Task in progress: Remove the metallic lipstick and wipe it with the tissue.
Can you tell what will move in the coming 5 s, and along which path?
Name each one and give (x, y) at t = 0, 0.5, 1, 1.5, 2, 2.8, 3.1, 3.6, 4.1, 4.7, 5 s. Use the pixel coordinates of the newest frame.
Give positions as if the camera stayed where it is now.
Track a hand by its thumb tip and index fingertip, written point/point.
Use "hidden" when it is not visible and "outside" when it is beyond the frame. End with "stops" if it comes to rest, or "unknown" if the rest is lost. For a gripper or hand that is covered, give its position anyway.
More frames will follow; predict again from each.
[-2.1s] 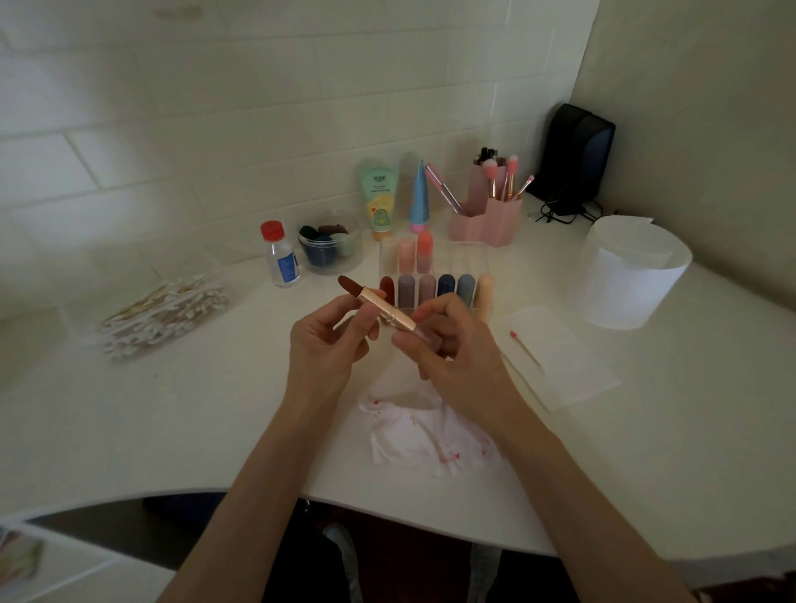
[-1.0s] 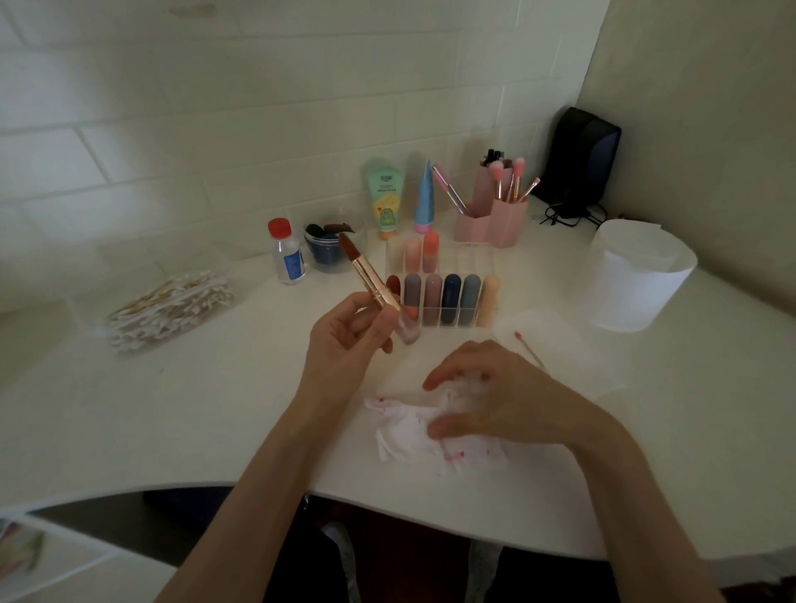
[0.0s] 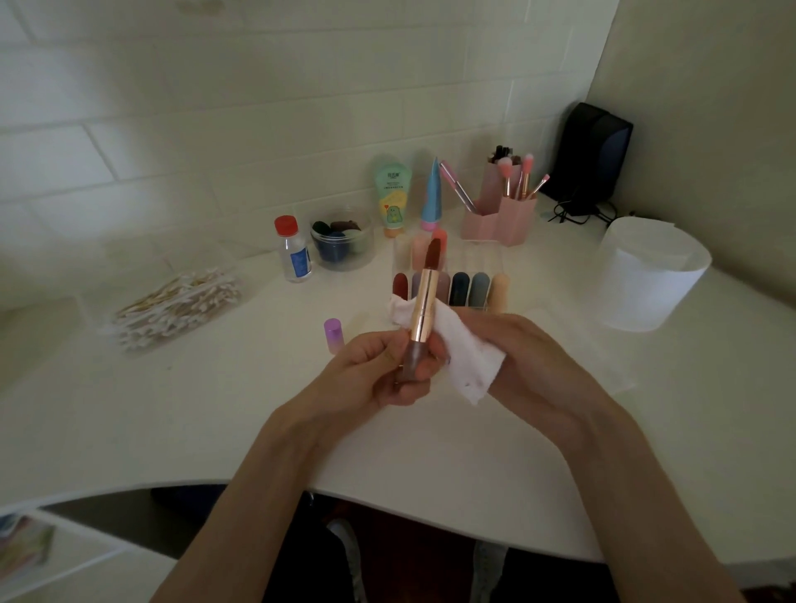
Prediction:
rose-gold metallic lipstick: (424, 308) (435, 328) (436, 317) (453, 298) (448, 297) (443, 300) (433, 301) (437, 300) (439, 303) (443, 306) (447, 305)
crumpled stained white tissue: (463, 349) (437, 371) (433, 365) (430, 343) (426, 343) (422, 345) (416, 347) (415, 345) (418, 346) stops
left hand: (414, 335)/(449, 355) (425, 359)/(439, 373) (418, 354)/(447, 371) (417, 348)/(440, 354) (409, 344)/(439, 345) (409, 342)/(430, 347) (412, 348)/(415, 330) (406, 356)/(413, 335) (411, 354)/(412, 334) (417, 360)/(413, 344) (427, 363)/(413, 344)
right hand: (466, 314)/(438, 313) (439, 337)/(403, 333) (438, 326)/(412, 323) (454, 310)/(431, 307) (449, 312)/(429, 308) (444, 314)/(425, 302) (425, 314)/(414, 310) (431, 313)/(418, 304) (434, 319)/(420, 308) (441, 317)/(425, 310) (450, 312)/(434, 301)

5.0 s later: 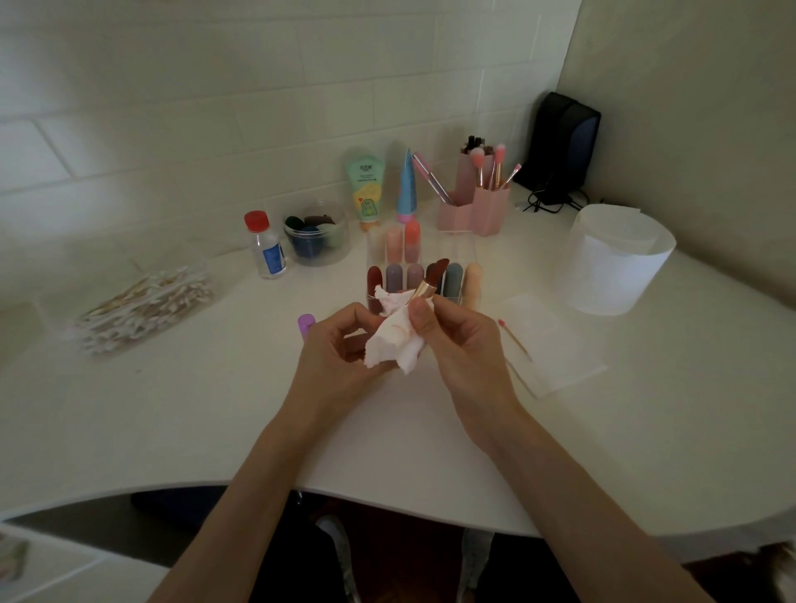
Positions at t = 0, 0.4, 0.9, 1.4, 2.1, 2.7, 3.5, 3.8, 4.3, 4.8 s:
rose-gold metallic lipstick: (419, 296) (431, 288) (435, 288) (419, 297) (383, 318) (381, 304) stops
crumpled stained white tissue: (394, 334) (405, 323) (407, 323) (398, 339) (433, 327) (399, 367) (390, 383) (383, 382) (368, 356) (376, 372)
purple metallic lipstick cap: (306, 324) (306, 324) (306, 324) (306, 324) (306, 324) (306, 324) (306, 324) (301, 323) (336, 337) (343, 347)
left hand: (402, 355)/(387, 336) (389, 341)/(410, 345) (390, 341)/(409, 343) (398, 348)/(387, 325) (391, 334)/(387, 326) (389, 334)/(377, 322) (341, 315)/(327, 291) (315, 325)/(315, 322) (330, 341)/(343, 332) (345, 355)/(351, 342)
right hand: (422, 303)/(407, 292) (434, 294)/(416, 288) (436, 294)/(420, 287) (413, 309)/(413, 298) (451, 301)/(448, 302) (406, 334)/(409, 329) (392, 349)/(389, 352) (390, 360)/(382, 349) (389, 344)/(379, 321) (383, 346)/(379, 329)

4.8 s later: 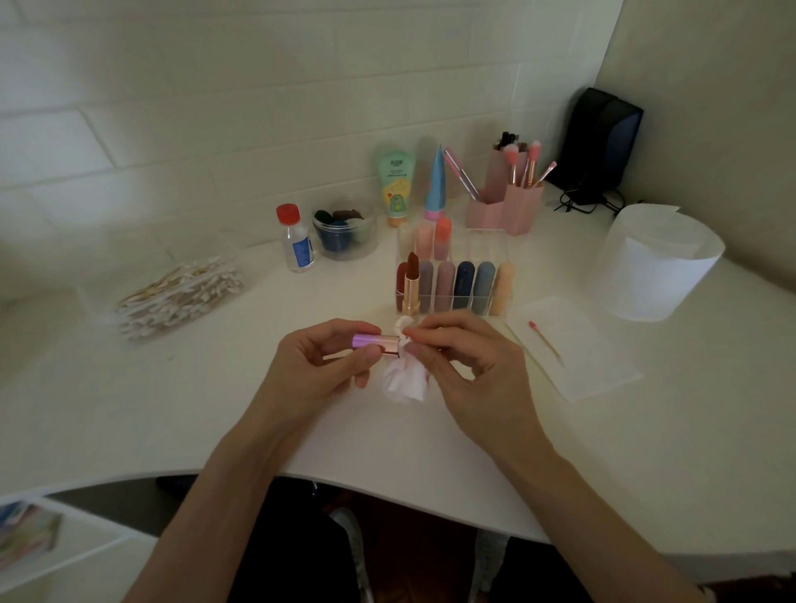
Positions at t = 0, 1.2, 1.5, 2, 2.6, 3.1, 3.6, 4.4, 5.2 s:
crumpled stained white tissue: (407, 369) (411, 371) (428, 359) (424, 358) (430, 357) (435, 351) (412, 365) stops
left hand: (375, 351)/(381, 338) (367, 347)/(373, 331) (370, 349)/(374, 335) (363, 343)/(371, 328) (375, 350)/(375, 333) (383, 351)/(382, 325) (376, 344)/(386, 339) (378, 341)/(387, 324) (365, 327)/(382, 367)
right hand: (415, 344)/(410, 326) (403, 355)/(407, 333) (411, 352)/(415, 330) (395, 363)/(395, 336) (399, 354)/(395, 351) (404, 346)/(407, 352) (418, 342)/(402, 361) (405, 349)/(399, 330) (403, 355)/(402, 333)

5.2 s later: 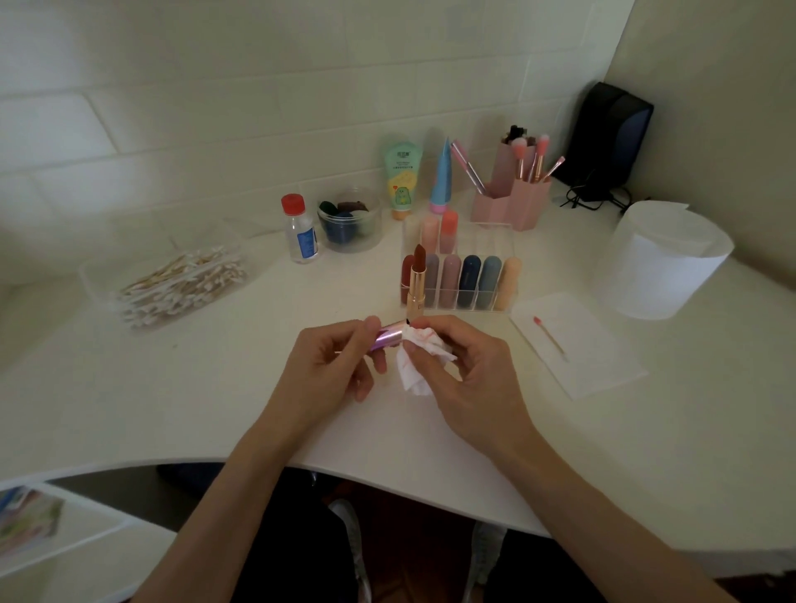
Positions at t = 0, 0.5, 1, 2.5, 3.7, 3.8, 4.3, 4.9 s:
left hand: (371, 319)/(387, 359) (369, 321)/(390, 349) (375, 326)/(396, 348) (387, 343)/(390, 335) (372, 324)/(390, 343) (380, 336)/(391, 336) (387, 337)/(389, 316) (374, 320)/(392, 342)

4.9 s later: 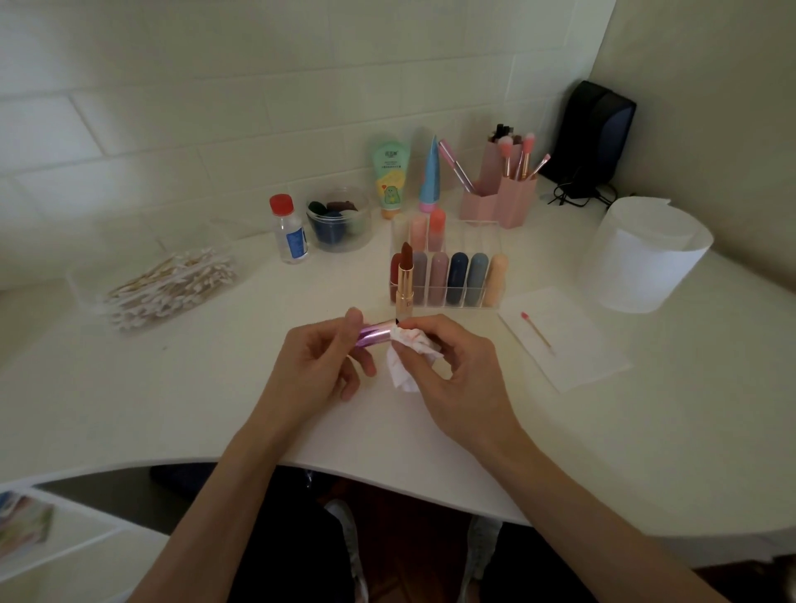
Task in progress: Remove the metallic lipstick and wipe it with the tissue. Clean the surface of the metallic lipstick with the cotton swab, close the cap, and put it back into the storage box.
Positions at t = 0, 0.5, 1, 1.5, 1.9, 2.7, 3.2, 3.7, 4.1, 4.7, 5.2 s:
rose-gold metallic lipstick: (405, 285) (405, 285) (405, 285) (405, 285) (405, 285) (405, 285) (405, 285) (405, 285) (405, 285) (408, 288) (424, 289)
crumpled stained white tissue: (410, 356) (409, 358) (410, 357) (409, 355) (411, 357) (454, 344) stops
purple metallic lipstick cap: (376, 333) (377, 336) (373, 332) (371, 331) (372, 335) (352, 315) (329, 312) (329, 329) stops
pink-stained cotton swab: (536, 331) (536, 331) (536, 331) (536, 331) (536, 331) (536, 331) (536, 331) (536, 331) (536, 331) (540, 307) (464, 299)
left hand: (362, 318)/(381, 339) (368, 322)/(384, 340) (371, 333)/(381, 331) (372, 338)/(380, 323) (375, 343)/(381, 325) (349, 328)/(353, 304) (334, 322)/(328, 302) (337, 333)/(331, 327) (370, 329)/(367, 297) (412, 313)/(396, 302) (422, 329)/(446, 329)
right hand: (401, 346)/(397, 326) (401, 346)/(399, 327) (400, 347)/(398, 329) (397, 346)/(395, 327) (401, 340)/(396, 325) (440, 330)/(437, 315) (462, 309)/(448, 307) (507, 313)/(503, 295) (570, 319)/(570, 301) (550, 314)/(549, 311) (472, 308)/(463, 298)

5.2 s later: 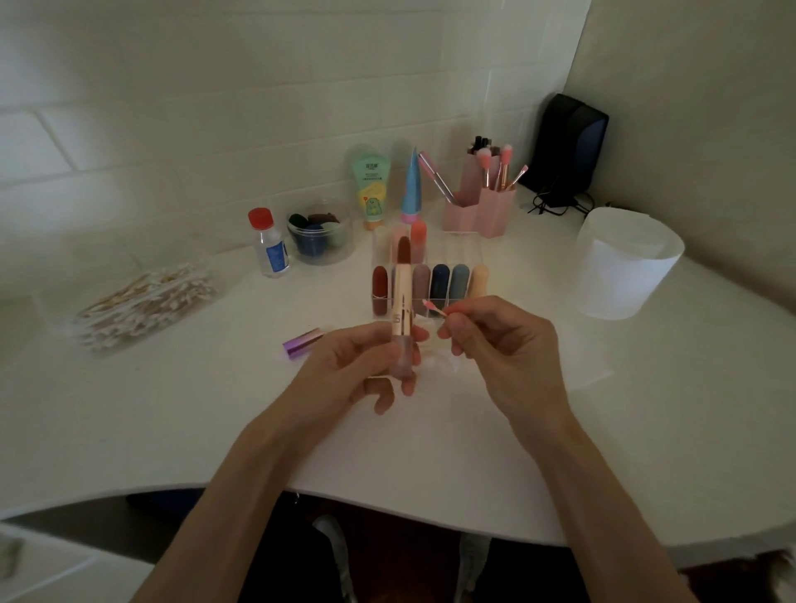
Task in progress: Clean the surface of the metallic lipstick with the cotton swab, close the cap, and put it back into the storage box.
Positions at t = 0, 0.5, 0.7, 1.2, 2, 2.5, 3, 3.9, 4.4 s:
rose-gold metallic lipstick: (403, 305) (420, 313) (413, 311) (408, 309) (404, 315) (403, 315) (405, 320) stops
pink-stained cotton swab: (443, 315) (431, 323) (431, 327) (432, 330) (433, 338) (434, 330) (431, 340) stops
left hand: (403, 344)/(427, 343) (409, 349)/(433, 361) (402, 349)/(432, 357) (396, 346)/(425, 334) (398, 341)/(421, 346) (396, 339)/(410, 348) (404, 352)/(416, 351) (397, 350)/(403, 353) (403, 351)/(411, 357)
right hand: (453, 322)/(444, 312) (445, 328)/(434, 318) (438, 334)/(427, 318) (441, 337)/(436, 323) (434, 341)/(431, 328) (440, 337)/(439, 327) (432, 341)/(428, 332) stops

